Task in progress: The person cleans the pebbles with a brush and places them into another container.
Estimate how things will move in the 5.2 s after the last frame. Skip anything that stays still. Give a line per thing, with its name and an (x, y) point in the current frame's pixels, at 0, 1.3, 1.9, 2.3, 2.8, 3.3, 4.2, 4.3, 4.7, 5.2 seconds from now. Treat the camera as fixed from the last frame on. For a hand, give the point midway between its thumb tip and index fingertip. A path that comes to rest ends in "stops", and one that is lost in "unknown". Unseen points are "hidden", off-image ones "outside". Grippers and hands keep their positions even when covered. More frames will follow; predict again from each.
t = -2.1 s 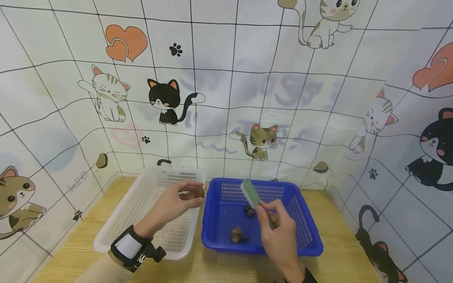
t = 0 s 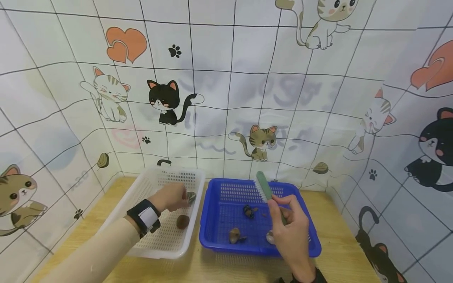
green scrub brush: (269, 195) (286, 188) (287, 187) (287, 187) (284, 189) (274, 192) (251, 206) stops
dark striped pebble: (249, 211) (249, 211) (253, 212) (253, 209) (252, 196) (242, 194) (233, 200) (235, 199) (229, 195) (231, 196)
left hand: (189, 205) (254, 212) (253, 217) (256, 213) (256, 201) (248, 198) (243, 201) (242, 201) (238, 199) (238, 200)
right hand: (273, 202) (291, 196) (292, 195) (292, 196) (290, 198) (280, 203) (254, 209) (254, 209) (252, 211) (252, 212)

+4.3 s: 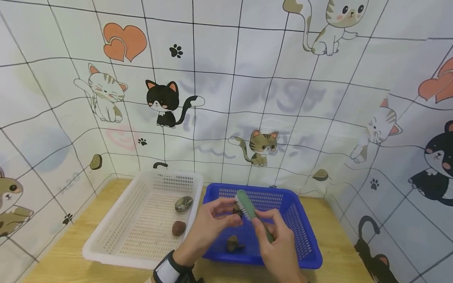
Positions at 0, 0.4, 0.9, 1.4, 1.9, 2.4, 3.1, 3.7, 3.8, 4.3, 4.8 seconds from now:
dark striped pebble: (238, 211) (233, 207) (235, 208) (233, 204) (234, 207) (237, 210) (237, 209) (238, 210) (236, 207) (237, 212) (230, 202)
left hand: (242, 209) (238, 206) (238, 208) (238, 206) (238, 206) (241, 209) (240, 208) (240, 208) (238, 206) (241, 210) (234, 202)

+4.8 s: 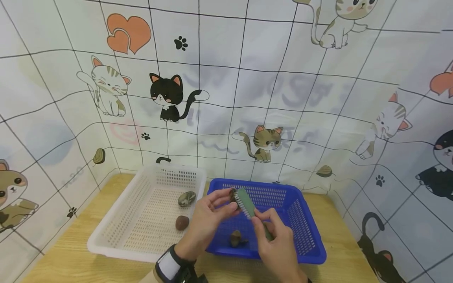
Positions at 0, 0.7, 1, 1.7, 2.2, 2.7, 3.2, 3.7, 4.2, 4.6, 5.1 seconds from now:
dark striped pebble: (235, 197) (235, 198) (240, 203) (237, 202) (237, 202) (242, 207) (242, 209) (238, 208) (234, 200) (240, 206) (242, 207)
left hand: (238, 198) (239, 200) (243, 203) (240, 202) (240, 202) (243, 207) (243, 207) (241, 205) (238, 200) (241, 203) (243, 205)

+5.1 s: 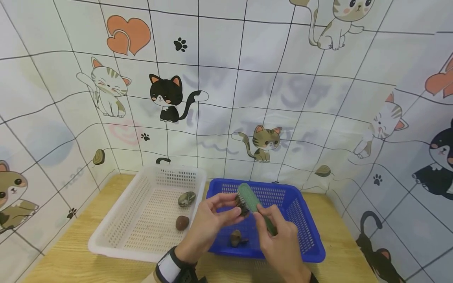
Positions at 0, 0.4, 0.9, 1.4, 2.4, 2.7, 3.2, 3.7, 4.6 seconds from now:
green scrub brush: (256, 207) (264, 205) (265, 206) (266, 206) (258, 208) (264, 205) (254, 210) stops
dark striped pebble: (241, 206) (241, 202) (236, 201) (234, 199) (237, 202) (236, 202) (237, 205) (237, 207) (235, 201)
left hand: (243, 204) (243, 202) (239, 199) (238, 194) (241, 199) (242, 199) (239, 200) (239, 199) (237, 197)

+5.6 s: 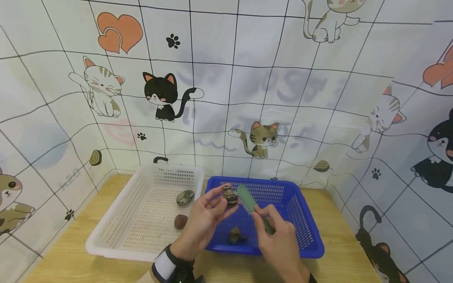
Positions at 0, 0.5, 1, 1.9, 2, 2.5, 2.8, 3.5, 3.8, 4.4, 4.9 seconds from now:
green scrub brush: (254, 208) (251, 207) (249, 209) (251, 212) (254, 213) (274, 213) (273, 210) (279, 206) (278, 204) (284, 197) (289, 196)
dark striped pebble: (230, 197) (236, 205) (236, 209) (212, 200) (210, 200) (181, 186) (167, 192) (165, 216) (162, 222) stops
left hand: (231, 193) (237, 199) (235, 203) (214, 196) (212, 197) (187, 188) (174, 195) (163, 222) (169, 213) (240, 221) (241, 235)
right hand: (256, 216) (254, 217) (252, 219) (252, 219) (256, 221) (276, 219) (277, 216) (283, 213) (282, 211) (286, 203) (291, 201)

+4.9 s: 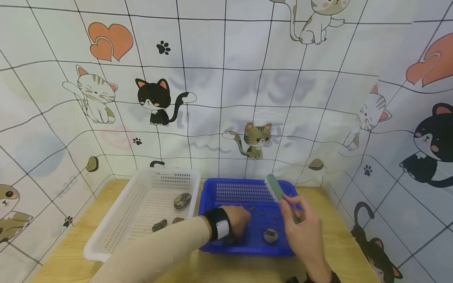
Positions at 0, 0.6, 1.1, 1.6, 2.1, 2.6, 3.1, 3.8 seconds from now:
green scrub brush: (282, 197) (281, 197) (281, 197) (273, 199) (264, 204) (250, 211) stops
tan muddy pebble: hidden hidden (239, 223) (241, 200) (240, 207) (237, 209) (233, 203) (237, 205)
left hand: (237, 236) (236, 233) (240, 224) (246, 204) (244, 206) (240, 206) (237, 201) (240, 202)
right hand: (283, 201) (283, 202) (283, 201) (276, 204) (267, 211) (253, 218) stops

